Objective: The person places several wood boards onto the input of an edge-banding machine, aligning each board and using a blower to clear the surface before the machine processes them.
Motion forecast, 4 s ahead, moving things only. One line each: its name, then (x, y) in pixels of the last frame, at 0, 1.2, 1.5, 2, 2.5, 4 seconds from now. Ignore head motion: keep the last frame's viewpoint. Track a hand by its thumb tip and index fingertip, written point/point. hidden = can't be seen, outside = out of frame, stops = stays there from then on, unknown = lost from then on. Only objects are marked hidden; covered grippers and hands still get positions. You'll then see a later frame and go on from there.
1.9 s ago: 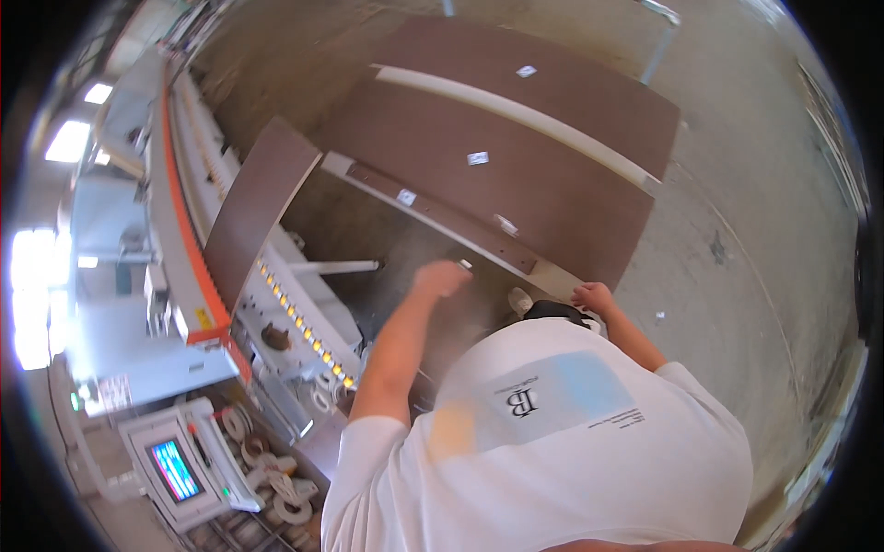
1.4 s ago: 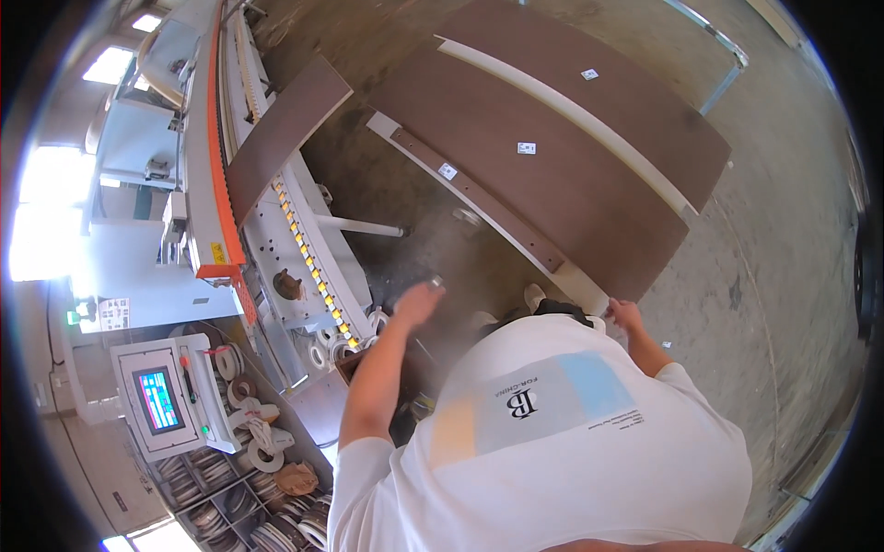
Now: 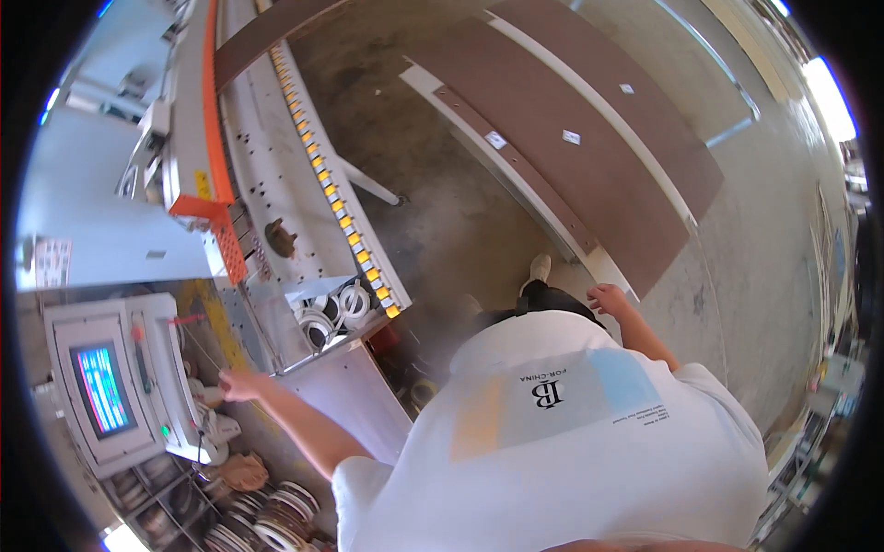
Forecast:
air blow gun with long nozzle: (214, 367) hidden hidden hidden hidden (188, 446)
wide brown wood board: (564, 149) (541, 167) (551, 165) (566, 158) (564, 126) (470, 220)
left hand: (222, 372)/(218, 374) (535, 205)/(529, 205) (535, 140)/(534, 148) (586, 155)/(579, 167) (545, 124)/(546, 141) (485, 287)/(496, 294)
right hand: (589, 290)/(588, 297) (650, 293)/(634, 307) (661, 291)/(648, 313) (647, 265)/(659, 250) (695, 244)/(697, 236) (621, 137)/(628, 143)

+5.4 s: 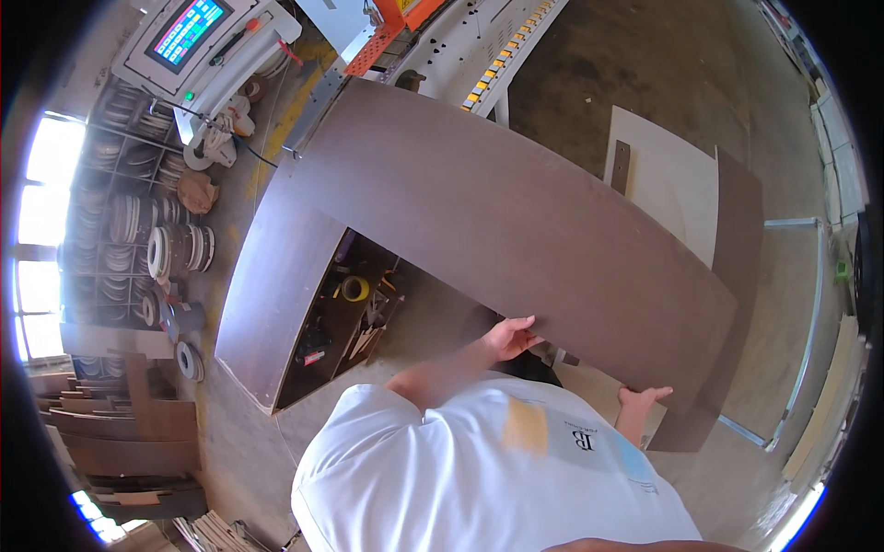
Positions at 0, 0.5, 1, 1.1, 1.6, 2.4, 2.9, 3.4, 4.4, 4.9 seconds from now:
air blow gun with long nozzle: (195, 116) (195, 116) (191, 115) (184, 124) (264, 163) (359, 302) (455, 242) (673, 330) (346, 319) (438, 339)
wide brown wood board: (525, 228) (513, 214) (501, 222) (505, 229) (511, 219) (538, 231) (588, 258) (595, 271) (522, 221) (523, 221)
left hand: (532, 315)/(543, 317) (284, 170)/(292, 177) (212, 122)/(207, 135) (195, 124)/(193, 137) (268, 192)/(252, 195) (332, 300)/(316, 287) (413, 267)/(412, 260) (621, 328)/(607, 311) (352, 328)/(349, 334) (426, 338)/(423, 338)
right hand: (667, 388)/(646, 376) (675, 381)/(658, 379) (687, 389)/(676, 388) (686, 390)/(674, 389) (680, 383)/(662, 376) (671, 373)/(654, 364) (664, 373)/(645, 357) (665, 379)/(648, 358) (668, 364)/(658, 361) (673, 370)/(664, 366)

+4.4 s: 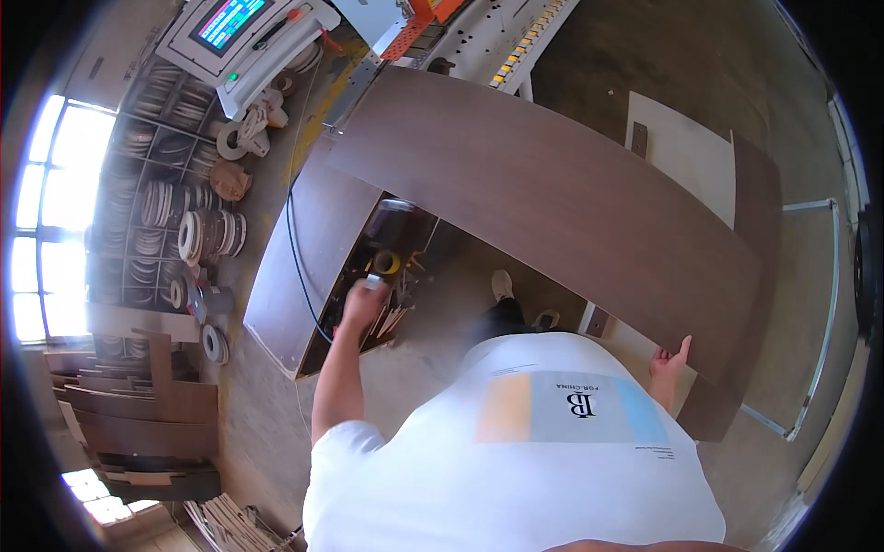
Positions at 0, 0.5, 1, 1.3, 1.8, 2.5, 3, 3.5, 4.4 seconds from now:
air blow gun with long nozzle: (380, 265) (466, 290) (423, 204) (435, 182) (454, 148) (497, 91) (586, 262) (586, 267) (635, 358)
wide brown wood board: (546, 193) (547, 193) (548, 192) (545, 188) (544, 160) (584, 107) outside stops
narrow brown drilled wood strip: (639, 144) (639, 144) (639, 144) (639, 144) (639, 144) (639, 144) (639, 144) (619, 220) (639, 266)
left hand: (383, 286)/(379, 294) (454, 300)/(451, 301) (443, 221)/(439, 222) (449, 208)/(431, 194) (462, 182)/(442, 169) (502, 124)/(491, 124) (540, 277)/(521, 265) (538, 269)/(517, 259) (582, 334)/(572, 318)
right hand: (689, 336)/(680, 334) (694, 341)/(685, 338) (690, 342)/(672, 340) (687, 339)/(670, 336) (700, 311)/(683, 313) (718, 239)/(710, 240) (644, 296)/(645, 303) (582, 313)/(603, 309) (630, 391)/(625, 386)

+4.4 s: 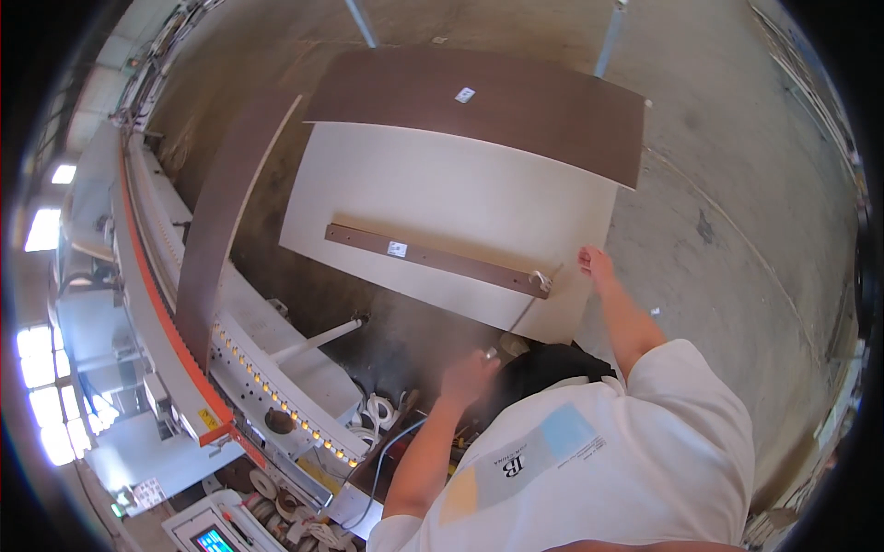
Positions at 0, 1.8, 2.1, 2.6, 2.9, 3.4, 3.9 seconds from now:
air blow gun with long nozzle: (504, 338) (404, 199) (559, 255) (384, 281) (421, 273) (427, 301) (406, 298)
wide brown wood board: (477, 103) (518, 168) (523, 186) (520, 179) (484, 168) (479, 241) (473, 244)
left hand: (494, 361)/(481, 363) (431, 209)/(437, 224) (539, 266)/(532, 264) (410, 284)/(417, 291) (448, 275)/(461, 275) (446, 295)/(458, 294) (410, 312)/(405, 326)
right hand: (585, 246)/(579, 251) (641, 286)/(646, 291) (666, 212)/(681, 202) (672, 194)/(679, 181) (686, 228)/(697, 215) (612, 317)/(610, 313) (602, 332)/(606, 317)

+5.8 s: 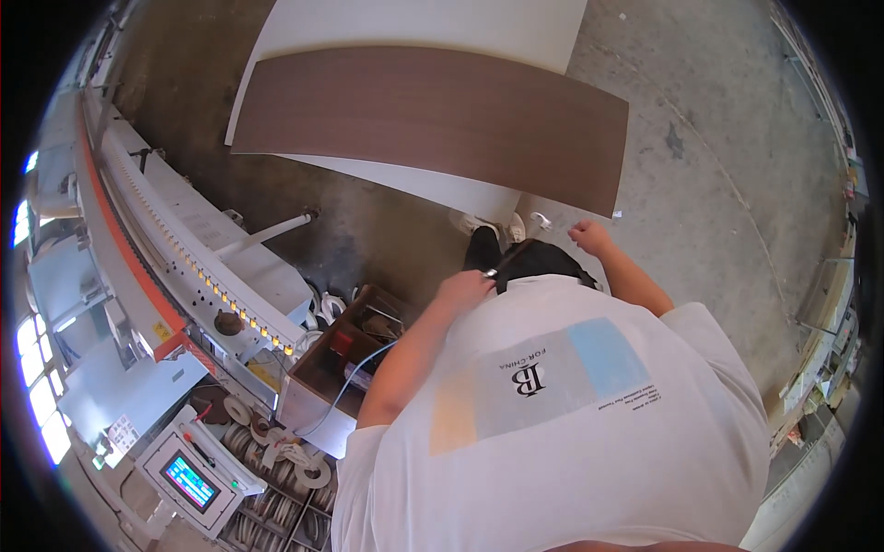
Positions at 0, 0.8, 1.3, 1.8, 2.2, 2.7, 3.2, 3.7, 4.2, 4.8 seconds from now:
air blow gun with long nozzle: (503, 262) (258, 396) (254, 491) (243, 457) hidden hidden hidden hidden (244, 479) (244, 479)
wide brown wood board: (435, 113) (435, 113) (435, 113) (435, 113) (435, 113) (381, 110) (350, 103) (272, 180) (264, 249) (229, 288)
left hand: (488, 283)/(475, 286) (284, 392)/(284, 400) (255, 474)/(262, 479) (253, 439)/(253, 441) (263, 237)/(266, 231) (320, 148)/(326, 151) (310, 141)/(311, 142) (290, 248)/(288, 235) (308, 300)/(316, 295) (264, 341)/(259, 351)
right hand: (571, 233)/(574, 235) (531, 205)/(536, 210) (408, 227)/(412, 225) (482, 204)/(486, 207) (518, 166)/(519, 180) (537, 177)/(524, 176) (564, 138)/(553, 135) (451, 92)/(465, 91) (387, 112)/(409, 90) (367, 159)/(357, 109)

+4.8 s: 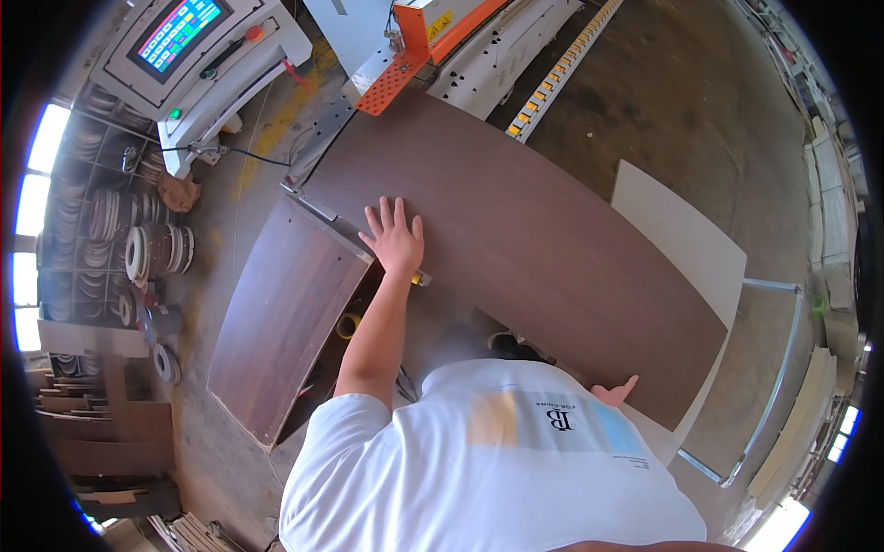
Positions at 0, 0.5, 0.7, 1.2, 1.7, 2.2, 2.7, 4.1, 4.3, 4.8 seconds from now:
wide brown wood board: (525, 235) (520, 197) (537, 184) (635, 186) (730, 216) (730, 216) (730, 216) (730, 216) hidden hidden
narrow brown drilled wood strip: (601, 357) (601, 357) (601, 357) (601, 357) (599, 328) (604, 325) (601, 318) (336, 274) (340, 269) (354, 250)
narrow brown drilled wood strip: hidden hidden hidden hidden hidden hidden hidden (319, 258) (309, 237) (306, 233)
left hand: (416, 219)/(396, 200) (429, 194)/(411, 178) (442, 173)/(425, 158) (465, 132)/(451, 116) (519, 329)/(522, 321) (520, 353)/(519, 345) (559, 339)/(574, 325) (310, 289)/(305, 272) (305, 269)/(299, 252) (340, 287)/(330, 265)
right hand: (599, 387)/(634, 375) (613, 363)/(641, 349) (655, 333)/(646, 325) (654, 303)/(636, 303) (580, 365)/(596, 370) (586, 358)/(602, 356) (596, 368)/(615, 355) (487, 358)/(501, 337) (501, 364)/(517, 347) (508, 379)/(516, 374)

